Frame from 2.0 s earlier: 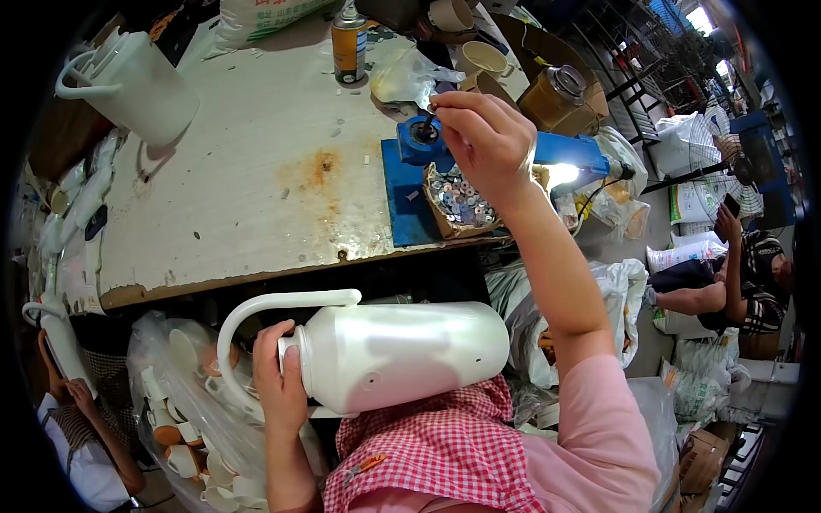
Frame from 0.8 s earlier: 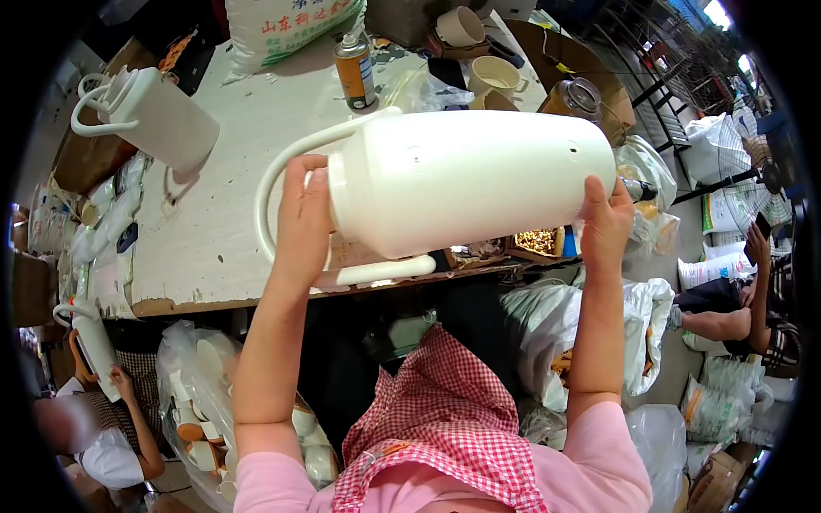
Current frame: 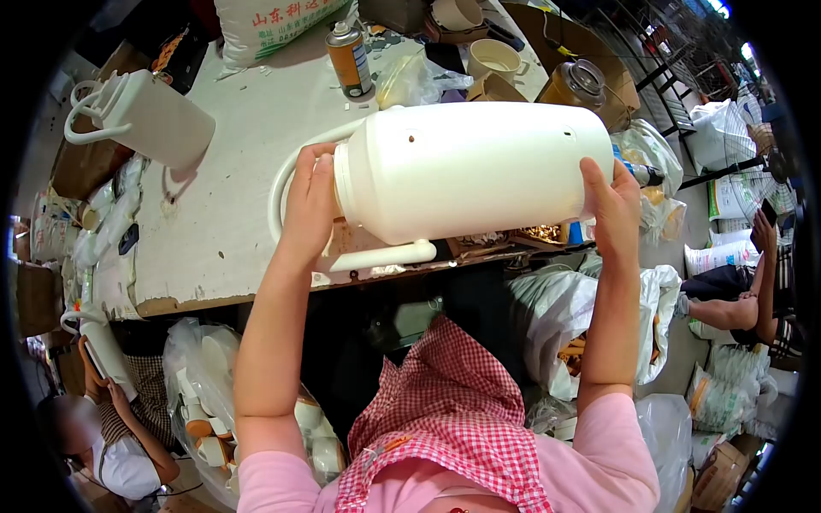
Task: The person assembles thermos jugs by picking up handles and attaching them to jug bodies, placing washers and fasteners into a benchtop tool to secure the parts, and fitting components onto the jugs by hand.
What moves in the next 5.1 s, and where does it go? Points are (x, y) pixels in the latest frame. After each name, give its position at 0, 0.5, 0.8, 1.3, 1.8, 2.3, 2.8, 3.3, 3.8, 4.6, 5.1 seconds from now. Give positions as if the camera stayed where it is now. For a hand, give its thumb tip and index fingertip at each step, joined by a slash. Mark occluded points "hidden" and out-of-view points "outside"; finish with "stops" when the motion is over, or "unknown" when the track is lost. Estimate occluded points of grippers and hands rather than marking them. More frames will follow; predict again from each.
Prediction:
white thermos jug body: (468, 169) (497, 177) (484, 159) (489, 160) (498, 158) (494, 183) (456, 199) (452, 201) (461, 198) (461, 204) (498, 185)
orange plastic handle: hidden hidden hidden hidden (618, 360) (588, 311) (524, 191) (514, 181) (517, 166) (400, 122) (528, 93)
left hand: (326, 154)/(341, 149) (428, 143)/(415, 106) (423, 135)/(406, 105) (426, 137)/(406, 104) (424, 137)/(413, 104) (439, 164)/(411, 116) (429, 160)/(396, 120) (430, 163)/(395, 127) (430, 167)/(406, 134) (443, 173)/(409, 140) (506, 106)/(468, 92)
right hand: (586, 158)/(579, 153) (629, 304)/(619, 313) (557, 349)/(560, 342) (559, 364)/(563, 360) (596, 372)/(609, 361) (595, 307)/(597, 283) (393, 110)/(428, 120) (395, 111)/(429, 116) (394, 128)/(429, 101) (380, 116)/(424, 99) (600, 155)/(599, 141)

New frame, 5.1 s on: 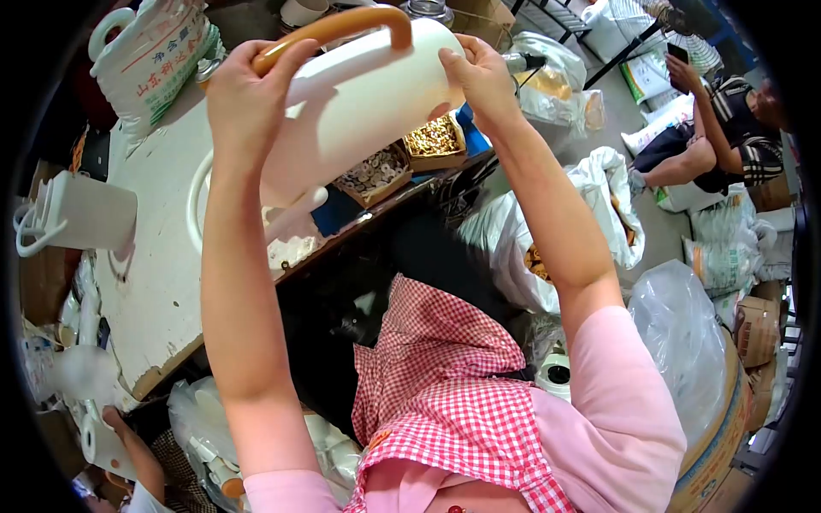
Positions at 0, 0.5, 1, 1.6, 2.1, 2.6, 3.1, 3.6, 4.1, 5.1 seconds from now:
white thermos jug body: (353, 115) (294, 131) (254, 305) (254, 315) (248, 319) (260, 311) (265, 304) (265, 305) (253, 299) (217, 167)
orange plastic handle: (331, 28) (232, 27) (190, 291) (212, 322) (216, 330) (217, 331) (219, 320) (203, 317) (206, 310) (154, 138)
brass screw: hidden hidden hidden (318, 110) (272, 108) (272, 109) (272, 109) (272, 109) (272, 109) hidden
small metal washer: hidden hidden hidden hidden hidden hidden hidden (348, 157) (254, 105) hidden
left hand: (312, 45)/(288, 55) (190, 56)/(183, 77) (173, 336)/(164, 342) (203, 358)/(182, 363) (211, 360)/(186, 364) (202, 373)/(185, 372) (201, 362)/(183, 361) (189, 360)/(176, 360) (193, 349)/(178, 354) (137, 174)/(121, 193)
right hand: (440, 49)/(441, 41) (447, 128)/(451, 131) (434, 124)/(439, 125) (308, 113)/(310, 102) (263, 104)/(261, 102) (337, 162)/(337, 161) (345, 164)/(342, 163) (357, 161)/(353, 155) (268, 104)/(263, 104) (288, 127)/(283, 116)

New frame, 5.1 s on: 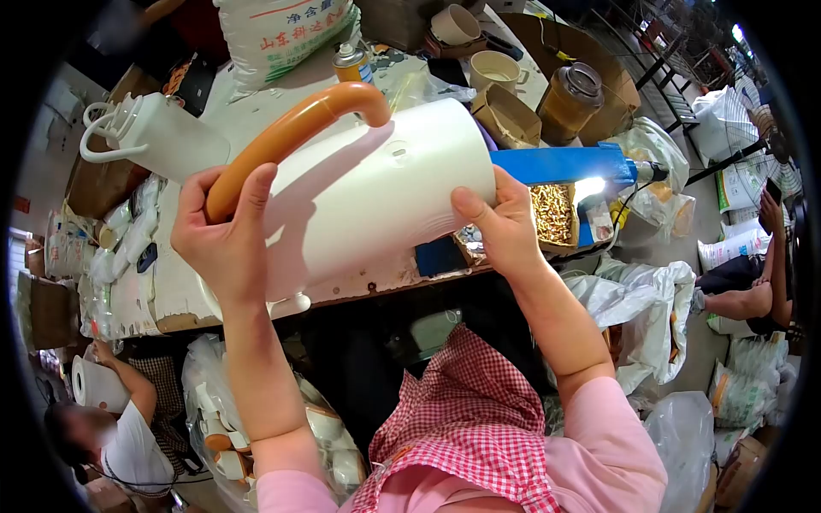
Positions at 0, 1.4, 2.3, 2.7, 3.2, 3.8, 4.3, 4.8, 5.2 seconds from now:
white thermos jug body: (366, 199) (518, 227) (531, 226) (536, 213) (499, 258) (490, 365) (543, 389) (498, 400) (501, 414)
orange plastic handle: (295, 131) (651, 189) (673, 217) (673, 202) (595, 226) (541, 438) (511, 414) (469, 414) (463, 429)
white round jug base cap: hidden hidden hidden hidden hidden (605, 427) (616, 319) (569, 325) (523, 305)
left hand: (265, 165)/(237, 175) (403, 117)/(384, 124) (426, 144)/(390, 138) (429, 151)/(392, 140) (403, 133)/(389, 127) (380, 387)/(363, 351) (460, 414)/(463, 378) (461, 430)/(465, 389) (453, 435)/(448, 396)
right hand: (453, 190)/(443, 167) (473, 175)/(448, 172) (474, 175)/(450, 170) (475, 176)/(452, 171) (456, 177)/(452, 151) (612, 421)/(620, 431) (615, 378)/(651, 336) (570, 380)/(579, 333) (524, 351)/(536, 321)

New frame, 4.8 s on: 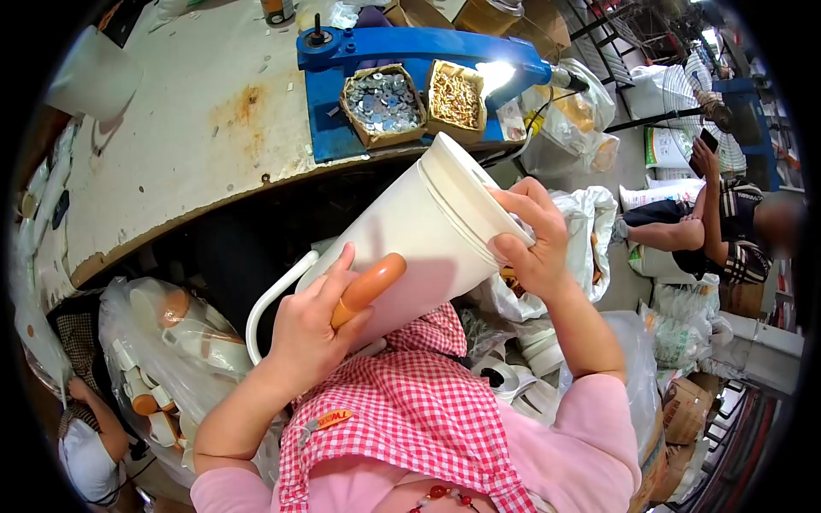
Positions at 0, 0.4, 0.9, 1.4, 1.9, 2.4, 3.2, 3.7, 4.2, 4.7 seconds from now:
white thermos jug body: (398, 256) (398, 262) (75, 286) hidden (29, 303) stops
white thermos jug body: (96, 77) (96, 77) (96, 77) (96, 77) (93, 60) (208, 177) (330, 289) stops
orange plastic handle: (367, 287) (359, 297) (70, 345) hidden hidden hidden hidden hidden hidden hidden
white round jug base cap: (477, 195) (424, 172) (264, 146) (89, 208) (90, 204) (90, 204) (90, 204) hidden hidden hidden
brass screw: hidden hidden hidden hidden hidden hidden hidden (343, 12) (305, 19) (306, 18)
left hand: (363, 317)/(361, 262) (355, 324)/(342, 270) (97, 336)/(73, 314) (67, 205)/(66, 198) unknown
right hand: (485, 244)/(489, 189) (425, 205)/(436, 176) (515, 121)/(468, 118) (416, 141)/(394, 150) (326, 184)/(317, 185) (360, 220)/(396, 178) (447, 97)/(452, 97) (360, 16)/(354, 9) (313, 13)/(315, 15) (314, 10)/(320, 11)

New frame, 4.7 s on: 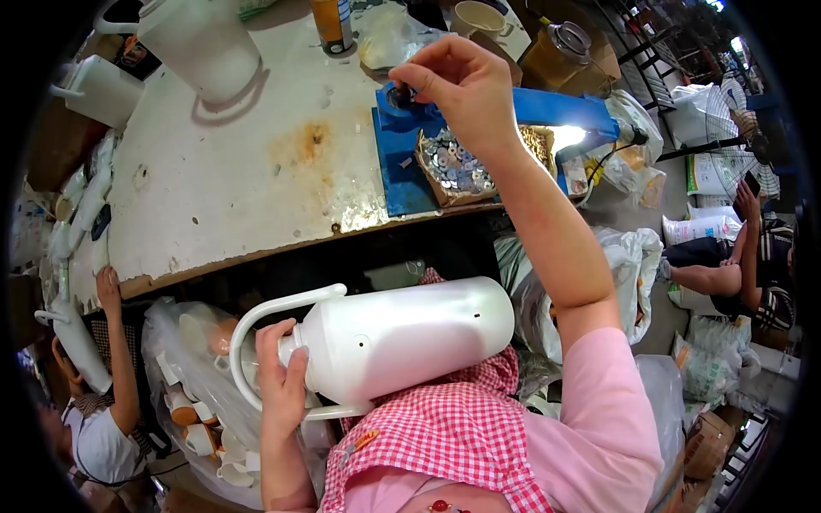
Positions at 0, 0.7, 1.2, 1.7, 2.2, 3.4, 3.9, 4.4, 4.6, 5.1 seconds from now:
white thermos jug body: (398, 339) (398, 340) (397, 339) (398, 341) (381, 344) (392, 334) (393, 334) (394, 333) (392, 335) (389, 313)
left hand: (303, 350)/(292, 324) (302, 354)/(291, 328) (302, 350)/(290, 325) (302, 350)/(289, 324) (276, 359)/(269, 330) (301, 341)/(286, 315) (302, 339)/(288, 313) (301, 338)/(286, 312) (303, 343)/(282, 310) (300, 318)/(287, 283)
right hand: (402, 67)/(408, 68) (402, 70)/(403, 69) (409, 69)/(408, 51) (409, 72)/(402, 58) (461, 101)/(458, 87) (429, 73)/(434, 62) (421, 83)/(421, 77) (438, 68)/(443, 66) (478, 153)/(484, 151) (448, 156)/(443, 148)

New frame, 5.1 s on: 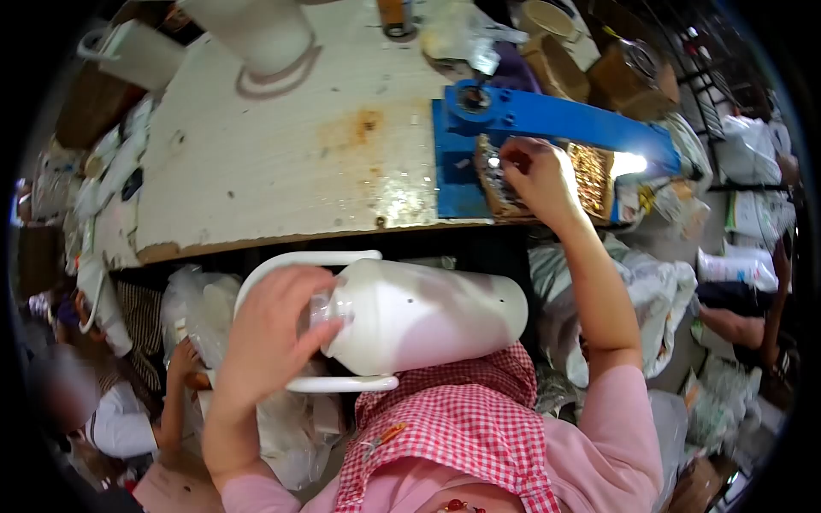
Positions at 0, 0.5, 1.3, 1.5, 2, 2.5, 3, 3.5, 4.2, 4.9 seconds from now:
white thermos jug body: (423, 317) (417, 308) (417, 308) (417, 308) (417, 308) (417, 308) (417, 307) (404, 324) (442, 116) (515, 139)
small metal washer: hidden hidden (533, 176) (535, 165) (551, 110) (486, 68) (487, 74) hidden hidden hidden
left hand: (335, 321)/(326, 283) (336, 84)/(342, 87) (467, 71)/(467, 60) (472, 76)/(472, 67) (478, 76)/(474, 60) (327, 218)/(329, 202) (321, 332)/(306, 267) (294, 346)/(291, 320) (235, 114)/(267, 107) (355, 90)/(377, 87)
right hand: (509, 165)/(504, 156) (505, 170)/(506, 164) (533, 175)/(533, 177) (539, 163)/(535, 167) (553, 111)/(546, 117) (492, 62)/(499, 75) (538, 117)/(540, 127) (538, 303)/(529, 298) (607, 109)/(593, 100) (653, 155)/(647, 138)

